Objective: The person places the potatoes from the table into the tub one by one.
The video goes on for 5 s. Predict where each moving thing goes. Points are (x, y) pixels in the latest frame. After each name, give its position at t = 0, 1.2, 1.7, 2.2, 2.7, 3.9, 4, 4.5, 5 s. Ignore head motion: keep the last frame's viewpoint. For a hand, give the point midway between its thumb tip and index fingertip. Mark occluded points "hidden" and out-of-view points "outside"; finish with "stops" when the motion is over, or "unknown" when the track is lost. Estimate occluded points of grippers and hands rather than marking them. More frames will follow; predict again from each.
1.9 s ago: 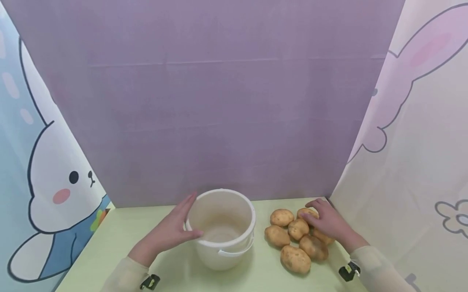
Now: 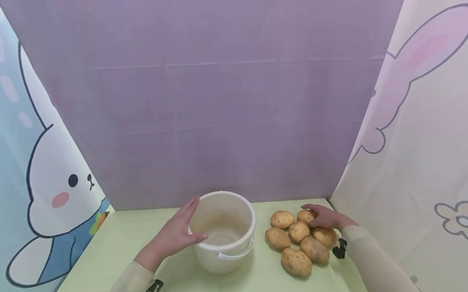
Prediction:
yellow-brown potato: (307, 217) (298, 201) (284, 194) (264, 192) (246, 198) (217, 218) (216, 219) (217, 225) (219, 230)
right hand: (304, 218) (293, 200) (279, 193) (258, 192) (239, 199) (214, 219) (213, 221) stops

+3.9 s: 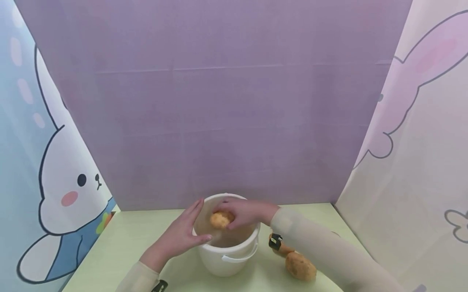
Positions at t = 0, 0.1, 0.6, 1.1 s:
yellow-brown potato: (222, 220) (221, 221) (222, 227) (224, 232)

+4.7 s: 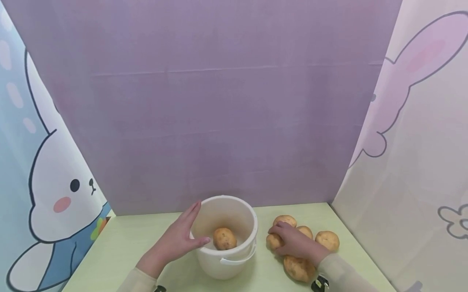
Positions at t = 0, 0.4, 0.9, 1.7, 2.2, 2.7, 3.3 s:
yellow-brown potato: (276, 241) (276, 237) (274, 223) (266, 204) (252, 201) (239, 204) (230, 208)
right hand: (271, 243) (270, 239) (268, 224) (259, 206) (244, 203) (231, 206) (225, 210)

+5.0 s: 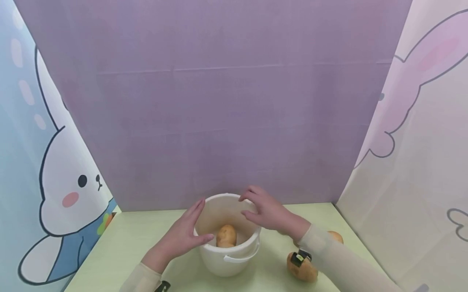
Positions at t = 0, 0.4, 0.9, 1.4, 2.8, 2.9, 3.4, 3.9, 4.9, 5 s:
large potato with dark spots: (302, 267) (302, 267) (302, 267) (302, 267) (300, 265) (300, 265) (297, 258) (293, 248) (282, 221) (280, 218)
right hand: (239, 208) (262, 214) (280, 237) (289, 253) (290, 267) (290, 265) (287, 259) (283, 247) (271, 221) (269, 220)

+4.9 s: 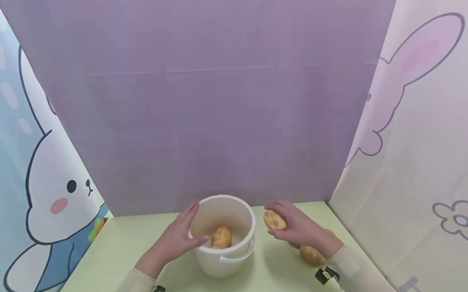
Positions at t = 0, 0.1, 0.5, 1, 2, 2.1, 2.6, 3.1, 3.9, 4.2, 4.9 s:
large potato with dark spots: (276, 220) (274, 217) (260, 212) (244, 209) (227, 210) (227, 210) (226, 214) (226, 215) (219, 237) stops
right hand: (266, 221) (263, 219) (250, 215) (235, 211) (219, 214) (218, 214) (219, 217) (220, 218) (228, 215) (245, 211) (288, 229)

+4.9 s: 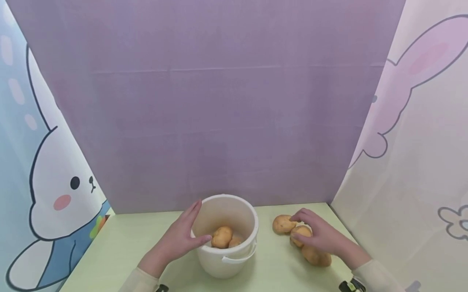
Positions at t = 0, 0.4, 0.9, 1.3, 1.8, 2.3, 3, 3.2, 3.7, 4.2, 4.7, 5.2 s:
oval brown potato: (316, 255) (316, 255) (316, 255) (314, 254) (313, 253) (313, 253) (313, 252) (313, 251) (311, 245) (307, 239) (299, 232) (289, 220)
right hand: (291, 231) (303, 241) (307, 249) (306, 252) (305, 253) (305, 254) (305, 253) (305, 251) (304, 245) (298, 240) (291, 232) (280, 222)

